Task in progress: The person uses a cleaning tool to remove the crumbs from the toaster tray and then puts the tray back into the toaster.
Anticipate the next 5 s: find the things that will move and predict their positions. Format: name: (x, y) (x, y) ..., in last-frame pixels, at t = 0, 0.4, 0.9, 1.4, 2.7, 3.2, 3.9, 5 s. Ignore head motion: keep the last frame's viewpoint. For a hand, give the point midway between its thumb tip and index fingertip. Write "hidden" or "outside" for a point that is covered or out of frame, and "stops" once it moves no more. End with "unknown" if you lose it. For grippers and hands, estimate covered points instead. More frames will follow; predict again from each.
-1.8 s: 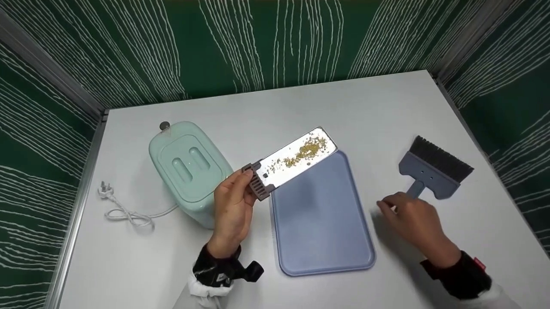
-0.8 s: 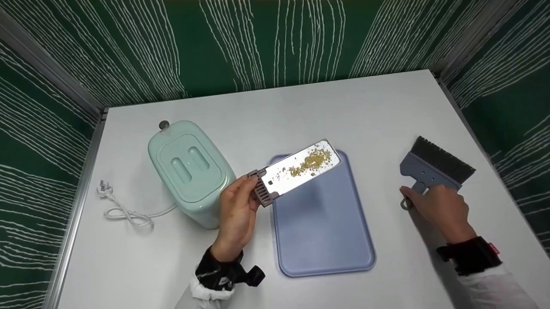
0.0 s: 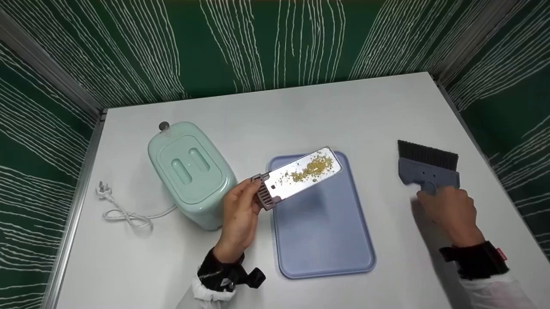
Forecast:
metal crumb tray: (298, 176) (300, 175) (300, 176) (300, 177) (303, 179) (301, 179) (299, 181) (269, 192)
blue hand brush: (428, 171) (435, 166) (439, 161) (446, 165) (447, 150) (429, 147) (398, 167) (326, 184)
right hand: (438, 200) (457, 182) (476, 166) (494, 163) (519, 147) (499, 141) (465, 156) (383, 171)

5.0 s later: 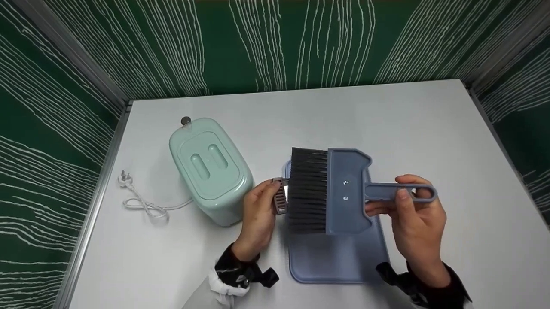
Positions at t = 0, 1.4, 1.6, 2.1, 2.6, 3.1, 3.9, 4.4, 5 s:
metal crumb tray: (284, 194) (289, 194) (291, 194) (300, 194) (303, 192) (304, 191) (303, 190) (303, 190) (290, 193)
blue hand brush: (344, 191) (347, 190) (350, 190) (365, 189) (377, 186) (389, 185) (403, 186) (408, 183) (357, 187)
left hand: (294, 182) (286, 180) (285, 180) (283, 180) stops
right hand: (406, 183) (408, 177) (412, 176) (429, 172) (444, 168) (458, 167) (475, 165) (483, 164) (424, 174)

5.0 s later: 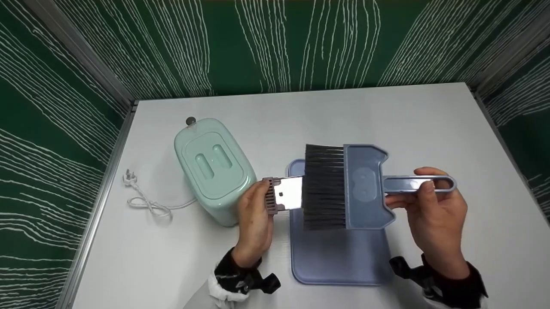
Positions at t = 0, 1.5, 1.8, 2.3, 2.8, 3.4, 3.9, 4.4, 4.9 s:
metal crumb tray: (294, 193) (301, 193) (306, 192) (307, 192) (307, 191) (307, 191) (298, 192) (279, 196) (290, 194)
blue hand brush: (361, 187) (372, 195) (382, 194) (395, 194) (405, 196) (417, 198) (372, 186) (340, 197) (352, 195)
right hand: (429, 175) (442, 174) (452, 173) (467, 170) (479, 169) (495, 169) (444, 174) (403, 184) (417, 179)

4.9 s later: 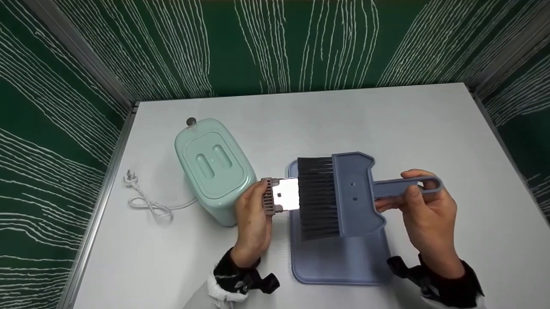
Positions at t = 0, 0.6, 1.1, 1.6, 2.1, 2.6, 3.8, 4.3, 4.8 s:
metal crumb tray: (290, 194) (300, 192) (304, 192) (304, 191) (305, 191) (305, 190) (276, 196) (281, 195) (295, 193)
blue hand brush: (352, 195) (372, 191) (384, 190) (395, 190) (403, 193) (411, 199) (337, 194) (343, 194) (360, 191)
right hand: (415, 179) (438, 173) (455, 170) (467, 169) (476, 169) (487, 170) (402, 184) (406, 180) (429, 175)

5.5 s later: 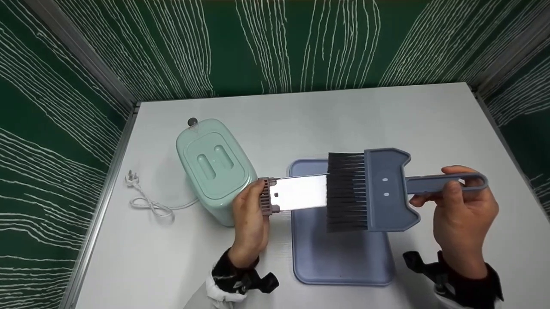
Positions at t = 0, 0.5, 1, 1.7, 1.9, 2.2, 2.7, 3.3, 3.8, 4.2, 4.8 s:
metal crumb tray: (302, 192) (303, 191) (301, 189) (301, 189) (301, 188) (300, 188) (279, 196) (278, 199) (289, 198) (297, 197) (304, 196)
blue hand brush: (382, 190) (395, 189) (399, 190) (406, 201) (411, 199) (390, 190) (345, 191) (337, 197) (352, 196) (366, 193) (388, 192)
right hand: (454, 173) (468, 170) (472, 169) (481, 173) (488, 173) (466, 174) (413, 184) (402, 187) (420, 182) (436, 178) (460, 175)

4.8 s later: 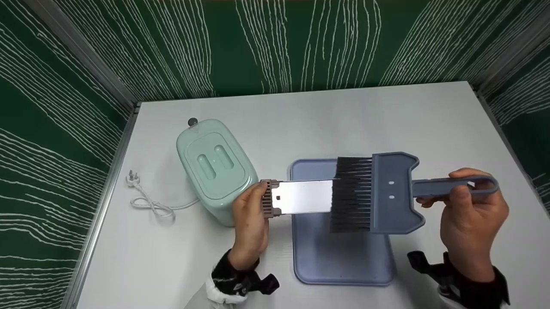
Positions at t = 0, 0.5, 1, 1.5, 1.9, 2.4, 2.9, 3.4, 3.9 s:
metal crumb tray: (304, 197) (305, 196) (303, 194) (301, 190) (301, 189) (301, 190) (290, 194) (278, 199) (279, 200)
blue hand brush: (388, 193) (400, 192) (400, 196) (401, 201) (404, 204) (407, 196) (359, 189) (339, 197) (339, 198)
right hand: (461, 177) (473, 171) (473, 171) (474, 175) (480, 175) (486, 176) (428, 185) (407, 190) (401, 189)

